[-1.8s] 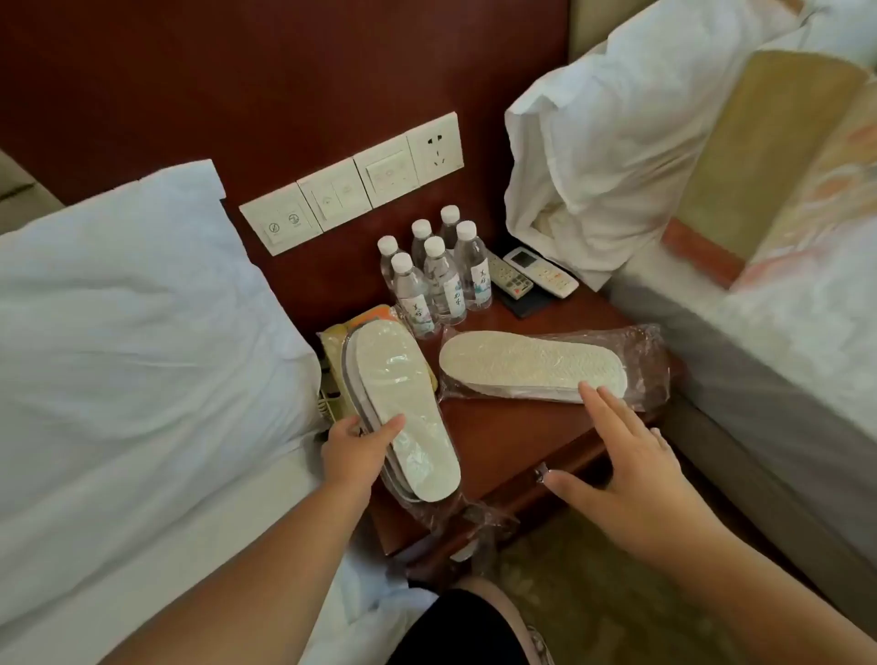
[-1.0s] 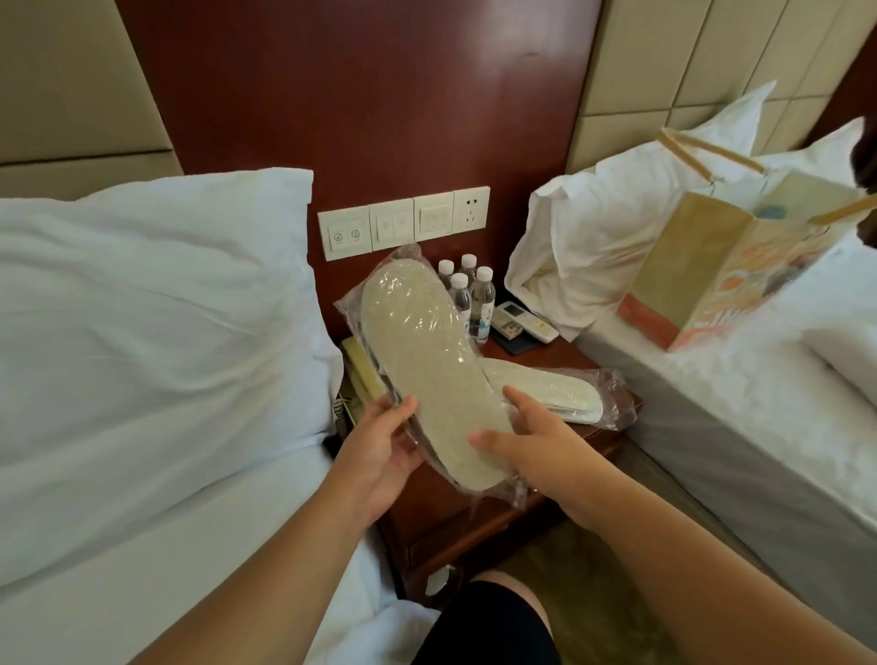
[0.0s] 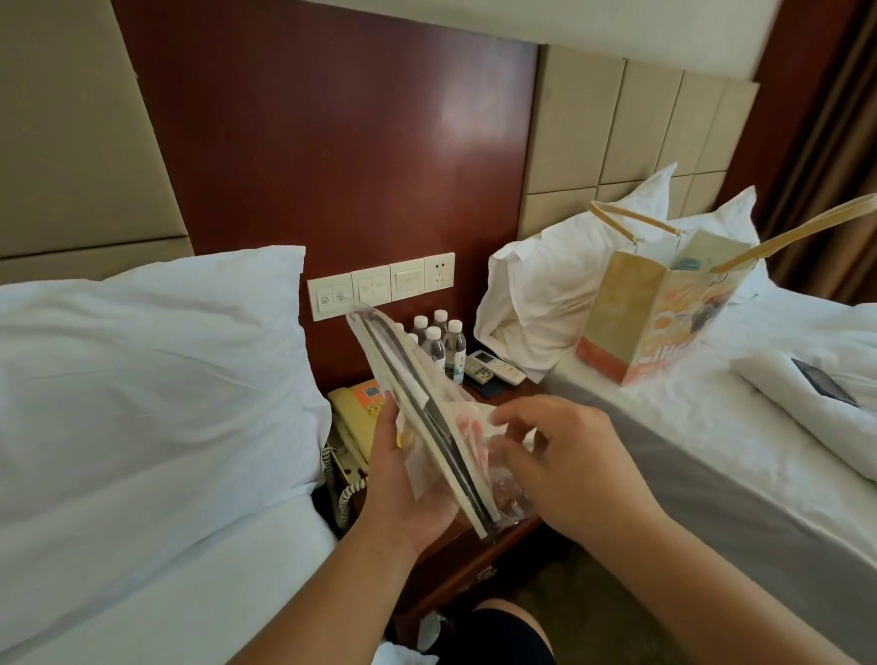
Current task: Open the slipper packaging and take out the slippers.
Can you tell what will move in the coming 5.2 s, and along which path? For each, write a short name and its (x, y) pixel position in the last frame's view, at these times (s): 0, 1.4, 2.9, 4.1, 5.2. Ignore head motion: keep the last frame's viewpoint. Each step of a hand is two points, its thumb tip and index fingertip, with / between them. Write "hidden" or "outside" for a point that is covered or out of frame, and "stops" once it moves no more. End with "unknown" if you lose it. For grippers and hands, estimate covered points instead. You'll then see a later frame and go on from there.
white slipper with dark trim: (415, 422) (399, 421) (463, 399) (496, 438) (553, 412)
white slipper with dark trim: (437, 414) (423, 409) hidden (462, 475) (535, 465)
clear plastic slipper wrapper: (438, 422) (403, 420) (436, 396) (406, 352) (398, 399)
left hand: (407, 392)/(466, 397) (444, 387)/(439, 400) (424, 358)/(418, 376) (441, 371)/(432, 383) (403, 419)/(380, 419)
right hand: (490, 432)/(482, 405) (481, 458)/(472, 444) (547, 455)/(531, 438) (540, 473)/(544, 432) (596, 449)/(599, 423)

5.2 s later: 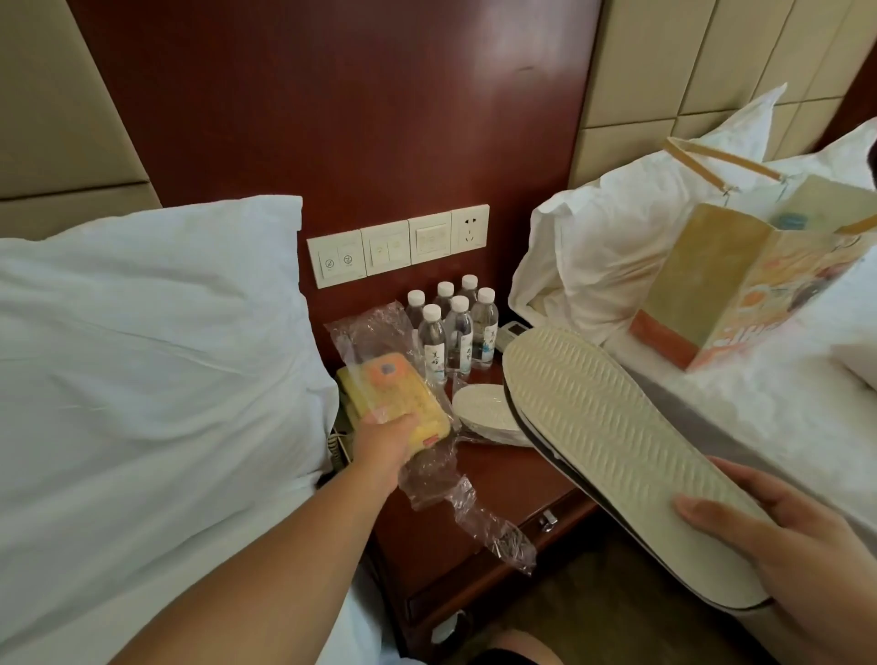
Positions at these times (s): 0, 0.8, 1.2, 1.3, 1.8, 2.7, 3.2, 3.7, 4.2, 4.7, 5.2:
white slipper with dark trim: (630, 463) (551, 445) hidden hidden (327, 412) (352, 402) (387, 395) outside stops
white slipper with dark trim: (578, 480) (502, 419) (458, 416) (437, 401) (395, 414) (466, 518) stops
all-white slipper with flower logo: (486, 409) (486, 409) (486, 409) (486, 409) (486, 409) (486, 409) (486, 409) (529, 411) (544, 408) (535, 384) (413, 352)
all-white slipper with flower logo: hidden hidden hidden hidden hidden (526, 438) (526, 438) (521, 437) (530, 422) (519, 397) hidden
clear plastic slipper wrapper: (404, 404) outside stops
clear plastic slipper wrapper: (482, 415) (482, 415) (482, 415) (482, 415) (482, 415) (482, 415) (482, 415) (550, 413) (553, 415) (536, 395) (439, 362)
left hand: (418, 412)/(391, 407) (486, 419)/(487, 410) (485, 457)/(497, 433) (478, 463)/(475, 429) (383, 445)/(367, 406) (367, 457)/(362, 431) (403, 443)/(400, 423) (436, 437)/(438, 421) (471, 449)/(477, 438) (506, 462)/(500, 448) (462, 392)/(470, 402)
right hand: (686, 507)/(686, 458) (587, 462)/(589, 428) (493, 582)/(546, 439) (469, 594)/(528, 434) (522, 427)/(518, 394) (428, 469)/(440, 434) (456, 457)/(466, 422) (557, 459)/(555, 400) (594, 449)/(587, 455) (566, 415)/(559, 426) (486, 510)/(461, 445)

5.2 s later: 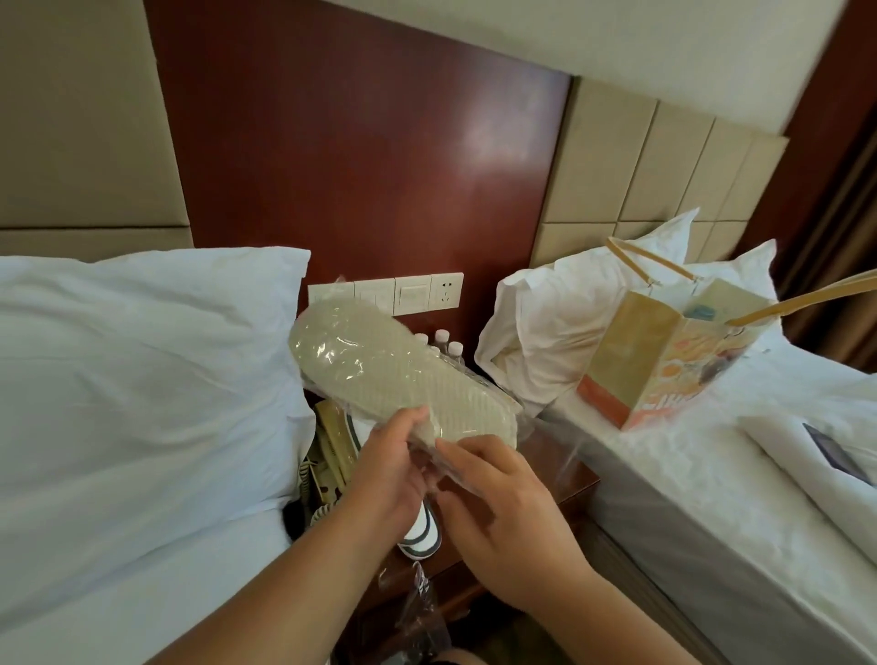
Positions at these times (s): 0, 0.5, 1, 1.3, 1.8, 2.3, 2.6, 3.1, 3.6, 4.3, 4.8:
all-white slipper with flower logo: (400, 376) (353, 477) hidden (313, 512) hidden hidden hidden hidden (563, 578) (689, 419) (648, 436)
all-white slipper with flower logo: hidden hidden hidden hidden hidden hidden (442, 528) (475, 549) (529, 579) (647, 453) (618, 477)
clear plastic slipper wrapper: (418, 384) (403, 423) (405, 426) (403, 423) (425, 435) (416, 452) (408, 453) (386, 425) (360, 393) (502, 436) (500, 507)
left hand: (432, 413)/(437, 422) (406, 434)/(421, 415) (413, 436)/(436, 417) (419, 422)/(435, 406) (443, 427)/(446, 417) (413, 414)/(407, 408) (401, 409)/(399, 405) (371, 389)/(372, 388) (404, 415)/(384, 407) (500, 456)/(476, 420) (498, 511)/(475, 487)
right hand: (444, 491)/(429, 444) (506, 464)/(480, 437) (449, 486)/(486, 411) (492, 462)/(481, 423) (453, 483)/(488, 410) (459, 498)/(491, 435) (487, 508)/(503, 456) (506, 517)/(520, 452) (569, 550)/(569, 483) (715, 473)/(686, 450) (673, 487)/(660, 471)

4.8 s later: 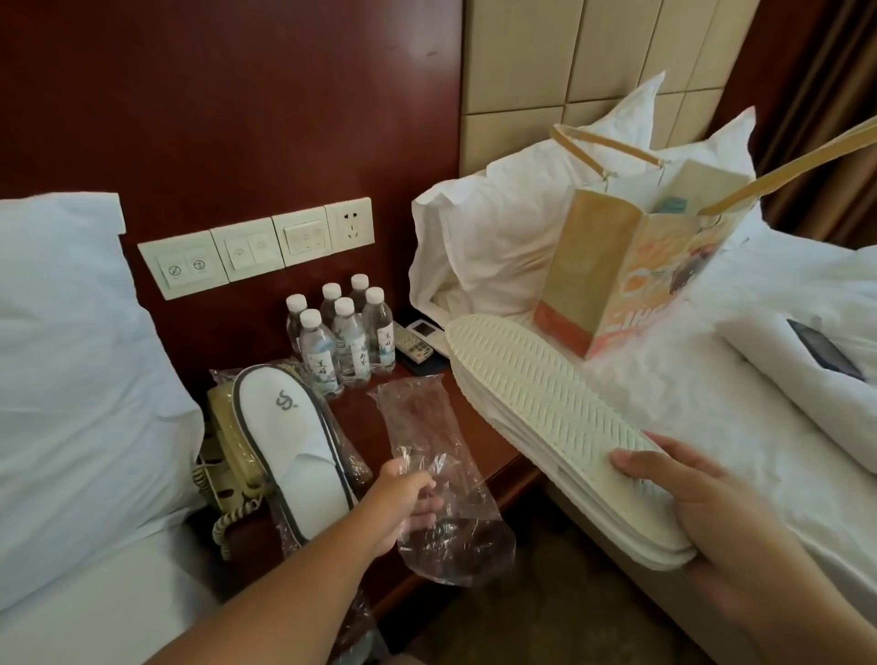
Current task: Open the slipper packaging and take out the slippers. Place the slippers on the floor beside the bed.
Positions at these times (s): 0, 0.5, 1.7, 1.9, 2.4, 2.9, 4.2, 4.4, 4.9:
all-white slipper with flower logo: (565, 425) (528, 430) (458, 495) (508, 539) (501, 474) (546, 412) (385, 375) (405, 394) (440, 397)
all-white slipper with flower logo: (548, 459) (510, 468) (312, 582) (308, 605) outside (340, 616) (188, 385) (151, 355) (166, 399)
clear plastic slipper wrapper: (438, 480) (468, 491) stops
left hand: (434, 486)/(411, 458) (441, 441)/(388, 414) (287, 598)/(293, 474) (264, 578)/(204, 446) outside/(140, 507) (251, 545)/(177, 419) (273, 442)/(292, 441) (235, 400)/(238, 378) (272, 478)/(280, 377)
right hand: (624, 464)/(609, 437) (570, 467)/(567, 442) (474, 613)/(468, 507) (501, 599)/(534, 433) outside/(421, 465) (466, 569)/(436, 520) (280, 485)/(326, 396) (394, 484)/(432, 454) (401, 520)/(507, 478)

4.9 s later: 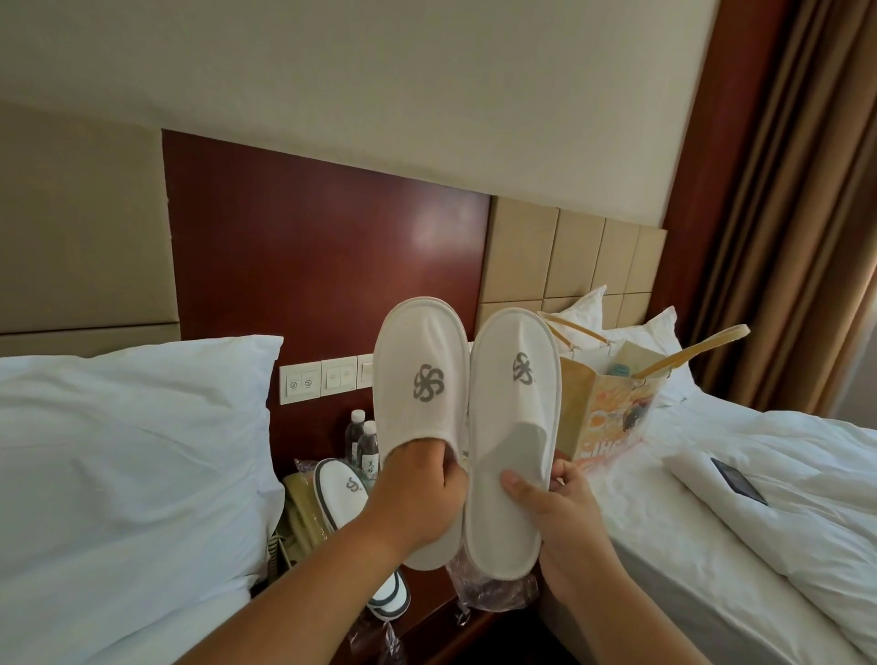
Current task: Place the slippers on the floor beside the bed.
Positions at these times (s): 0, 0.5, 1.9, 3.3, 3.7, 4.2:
all-white slipper with flower logo: (511, 439) (507, 435) (500, 431) (523, 427) stops
all-white slipper with flower logo: (421, 428) (416, 420) (395, 405) (409, 410) (401, 411) (398, 408)
left hand: (459, 457)/(459, 423) (503, 429)/(448, 406) (469, 402)/(424, 357) (489, 420)/(440, 391) (490, 431)/(448, 376) (489, 430)/(441, 370)
right hand: (499, 484)/(536, 477) (503, 436)/(532, 445) (546, 412)/(517, 404) (500, 423)/(505, 392) (495, 427)/(494, 438) (494, 427)/(506, 442)

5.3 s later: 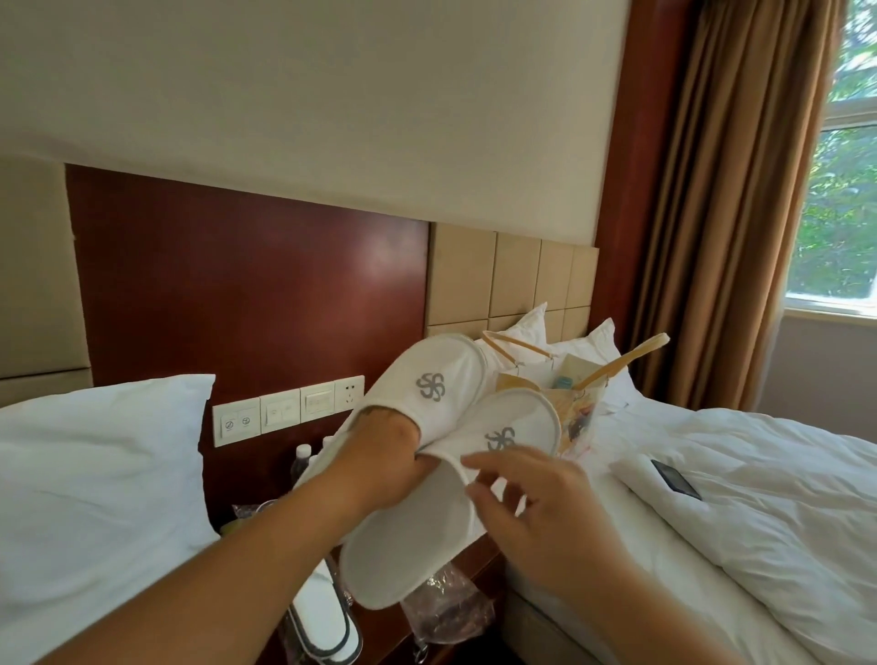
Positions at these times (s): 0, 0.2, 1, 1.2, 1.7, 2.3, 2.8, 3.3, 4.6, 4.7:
all-white slipper with flower logo: (445, 500) (446, 542) (485, 562) (489, 559) (497, 559) (500, 543) (523, 552) (535, 604) (582, 634) (580, 622)
all-white slipper with flower logo: (404, 411) (440, 425) (424, 398) (566, 527) (587, 528) (609, 519) (634, 527) (650, 562) (548, 534) (546, 525)
left hand: (442, 446)/(428, 400) (461, 475)/(447, 447) (490, 465)/(514, 442) (490, 453)/(506, 455) (484, 483)/(499, 451) (485, 465)/(494, 455) (502, 467)/(505, 463) (514, 519)/(513, 509) (551, 574)/(559, 563) (551, 568)/(559, 555)
right hand: (470, 489)/(455, 458) (479, 471)/(469, 427) (486, 531)/(456, 482) (509, 528)/(468, 474) (493, 511)/(468, 473) (494, 487)/(472, 461) (509, 495)/(485, 467) (527, 555)/(502, 515) (573, 596)/(553, 580) (575, 585)/(557, 573)

